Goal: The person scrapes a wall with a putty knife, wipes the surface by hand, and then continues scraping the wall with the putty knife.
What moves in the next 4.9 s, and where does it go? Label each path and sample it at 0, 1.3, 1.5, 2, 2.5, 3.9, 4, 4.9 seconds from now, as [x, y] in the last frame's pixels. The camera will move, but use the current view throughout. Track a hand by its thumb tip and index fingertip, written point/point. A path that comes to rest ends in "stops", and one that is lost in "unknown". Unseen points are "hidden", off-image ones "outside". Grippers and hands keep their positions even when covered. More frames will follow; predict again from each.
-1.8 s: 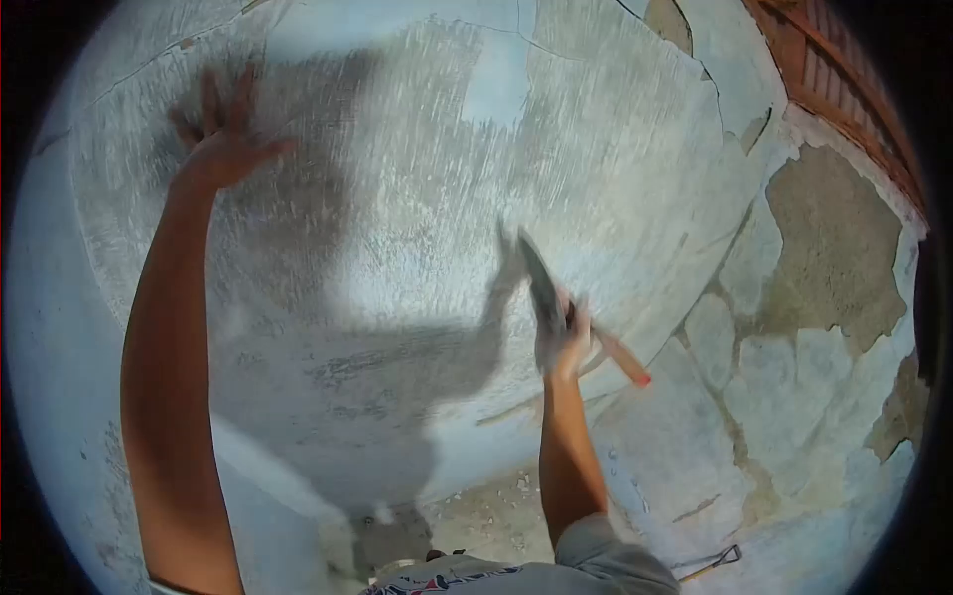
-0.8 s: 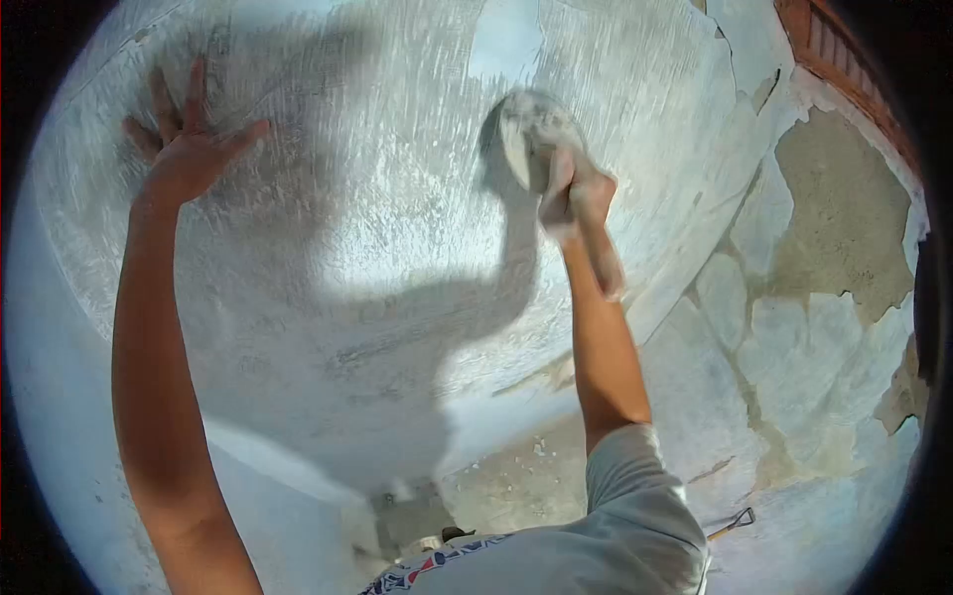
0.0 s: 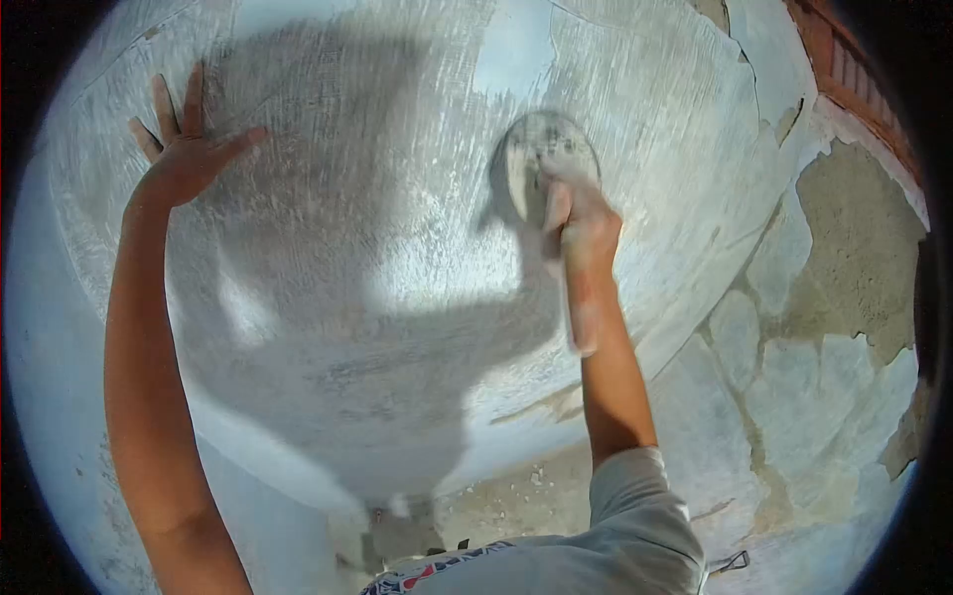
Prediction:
oval-bladed putty knife (trowel) with wooden handle: [552, 176] [581, 68] [553, 170] [557, 146] [574, 108] [574, 115] [583, 79] [561, 142]
left hand: [256, 136]/[202, 65] [252, 138]/[203, 69] [250, 142]/[201, 73] [249, 134]/[194, 68] [252, 137]/[195, 68] [250, 139]/[210, 65] [254, 139]/[197, 73] [243, 152]/[191, 87]
right hand: [561, 179]/[545, 175] [580, 66]/[577, 93] [558, 173]/[549, 170] [564, 149]/[556, 157] [577, 109]/[574, 128] [591, 109]/[570, 122] [607, 69]/[580, 77] [587, 143]/[561, 150]

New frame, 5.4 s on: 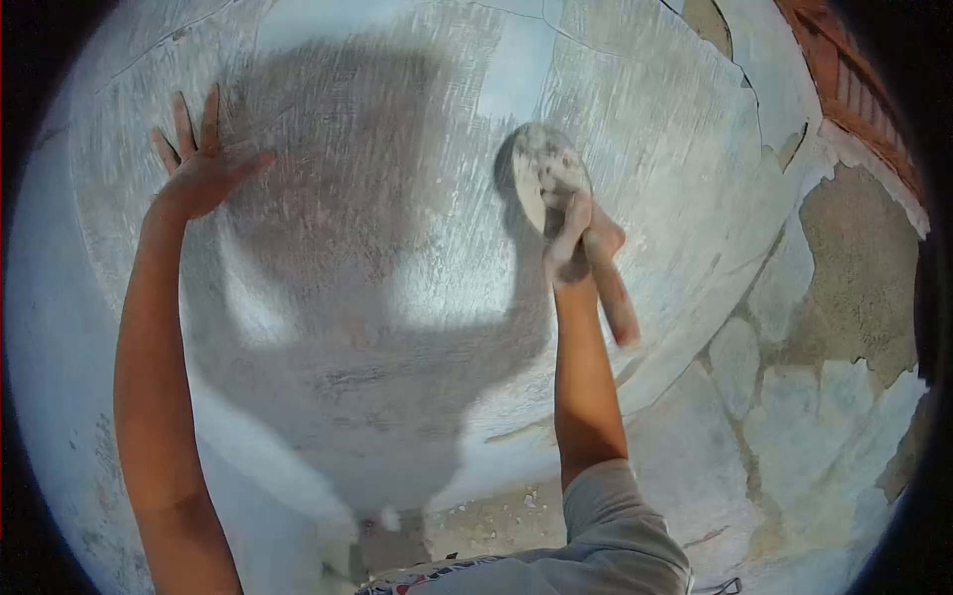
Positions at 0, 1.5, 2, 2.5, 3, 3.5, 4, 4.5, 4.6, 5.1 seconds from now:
oval-bladed putty knife (trowel) with wooden handle: [554, 186] [555, 205] [559, 208] [560, 204] [556, 193] [548, 176] [561, 135] [435, 485] [407, 502] [310, 548]
left hand: [260, 163]/[213, 91] [259, 159]/[212, 87] [260, 162]/[211, 88] [256, 162]/[211, 89] [258, 163]/[211, 88] [259, 165]/[212, 92] [260, 163]/[209, 90] [269, 308]/[221, 248] [292, 408]/[282, 385] [286, 550]/[315, 540]
right hand: [581, 188]/[554, 186] [583, 209]/[550, 208] [586, 209]/[557, 206] [583, 208]/[555, 208] [580, 195]/[551, 199] [571, 175]/[548, 173] [587, 123]/[552, 138] [446, 481]/[436, 484] [415, 498]/[407, 497] [322, 562]/[312, 547]

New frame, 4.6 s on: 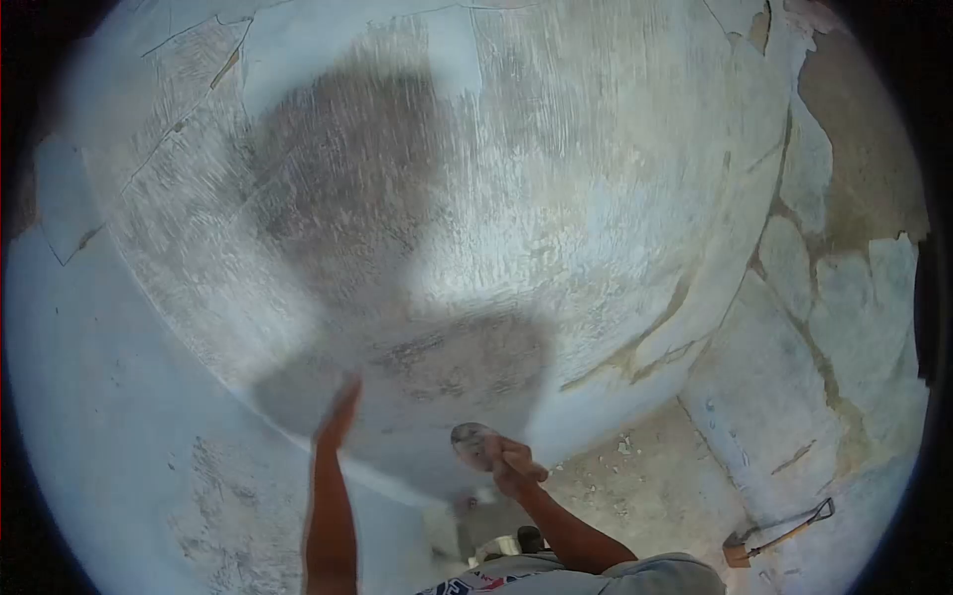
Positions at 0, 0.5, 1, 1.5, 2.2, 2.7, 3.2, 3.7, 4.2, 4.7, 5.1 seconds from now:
oval-bladed putty knife (trowel) with wooden handle: [481, 449] [399, 511] [361, 534] [396, 499] [347, 543] [405, 412] [490, 161] [481, 127] [483, 136] [479, 154] [483, 140]
left hand: [363, 382]/[353, 370] [377, 516]/[404, 504] [344, 537]/[353, 521] [357, 487]/[364, 492] [289, 533]/[292, 532] [310, 413]/[317, 394] [246, 153]/[223, 124] [251, 167]/[229, 137] [250, 170]/[231, 140] [251, 170]/[230, 142] [252, 175]/[231, 148]
right hand: [487, 443]/[481, 445] [409, 520]/[400, 509] [415, 535]/[409, 514] [422, 517]/[427, 503] [377, 533]/[375, 526] [425, 455]/[443, 399] [476, 195]/[544, 151] [464, 160]/[527, 115] [462, 165]/[534, 125] [460, 187]/[529, 140] [462, 168]/[531, 125]

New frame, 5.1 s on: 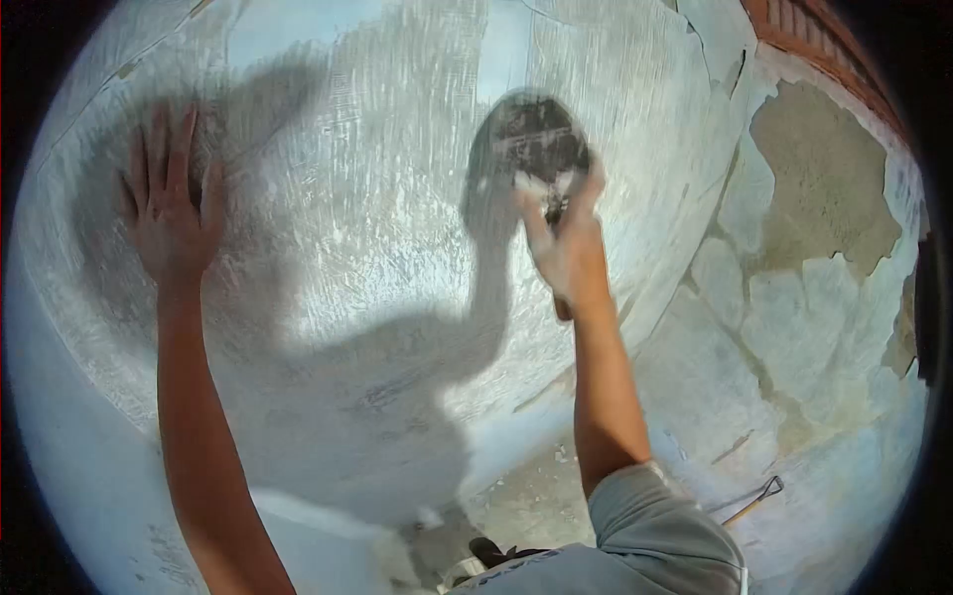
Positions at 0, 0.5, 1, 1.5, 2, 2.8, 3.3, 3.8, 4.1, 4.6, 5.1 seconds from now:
oval-bladed putty knife (trowel) with wooden handle: [542, 164] [529, 179] [526, 188] [526, 191] [532, 189] [549, 122] [549, 113] [545, 126] [541, 136] [545, 122] [544, 123]
left hand: [218, 157]/[198, 108] [219, 200]/[196, 152] stops
right hand: [520, 192]/[591, 157] [510, 214]/[580, 176] [507, 218]/[579, 178] [510, 223]/[578, 186] [518, 211]/[585, 179] [531, 150]/[589, 137] [533, 137]/[588, 134] [536, 154]/[592, 132] [530, 168]/[586, 142] [534, 157]/[588, 140] [535, 154]/[591, 139]

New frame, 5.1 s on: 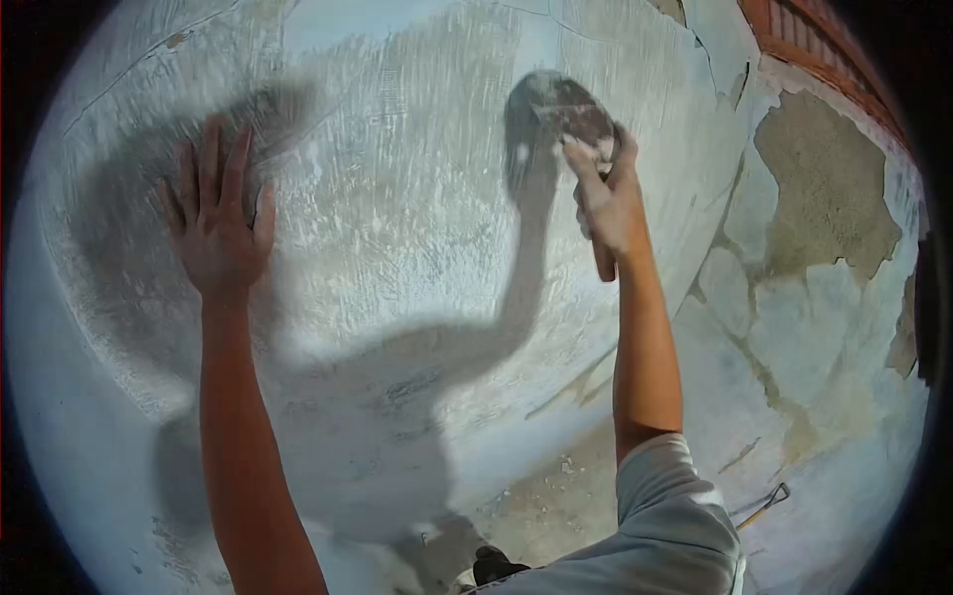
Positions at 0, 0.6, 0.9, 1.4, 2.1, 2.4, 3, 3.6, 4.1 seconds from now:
oval-bladed putty knife (trowel) with wooden handle: [575, 126] [569, 152] [570, 137] [571, 142] [568, 131] [562, 145] [565, 123] [566, 141] [567, 146]
right hand: [570, 153]/[615, 144] [560, 181]/[610, 152] [558, 161]/[609, 138] [561, 160]/[611, 139] [557, 161]/[609, 137] [549, 172]/[602, 154] [552, 144]/[602, 138] [558, 167]/[610, 143] [561, 173]/[611, 144]

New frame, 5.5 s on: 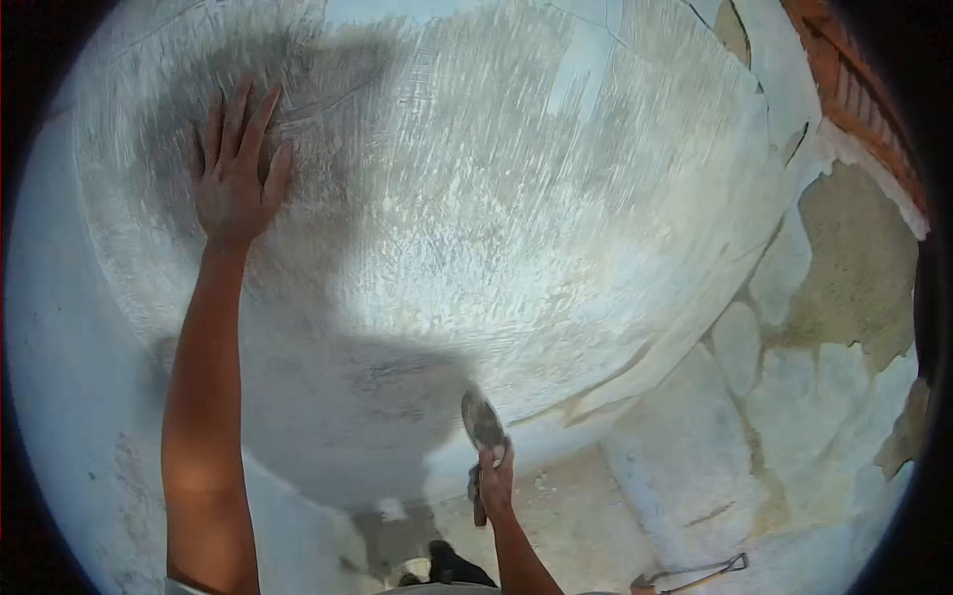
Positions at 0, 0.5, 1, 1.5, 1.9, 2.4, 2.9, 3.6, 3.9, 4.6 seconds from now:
oval-bladed putty knife (trowel) with wooden handle: [484, 431] [538, 340] [557, 201] [554, 194] [580, 144] [589, 131] [590, 133] [562, 203] [588, 153] [566, 184]
left hand: [286, 137]/[279, 88] [370, 174]/[333, 123] [511, 302]/[522, 306] [518, 294]/[534, 305] [549, 243]/[560, 262] [551, 236]/[563, 246] [551, 230]/[565, 242] [536, 292]/[555, 299] [554, 249]/[569, 257] [536, 278]/[555, 283]
right hand: [480, 454]/[504, 438] [532, 375]/[566, 347] [548, 236]/[600, 213] [547, 238]/[598, 214] [574, 177]/[617, 169] [572, 164]/[632, 162] [570, 156]/[638, 154] [541, 233]/[613, 211] [568, 173]/[638, 157] [550, 212]/[615, 195]

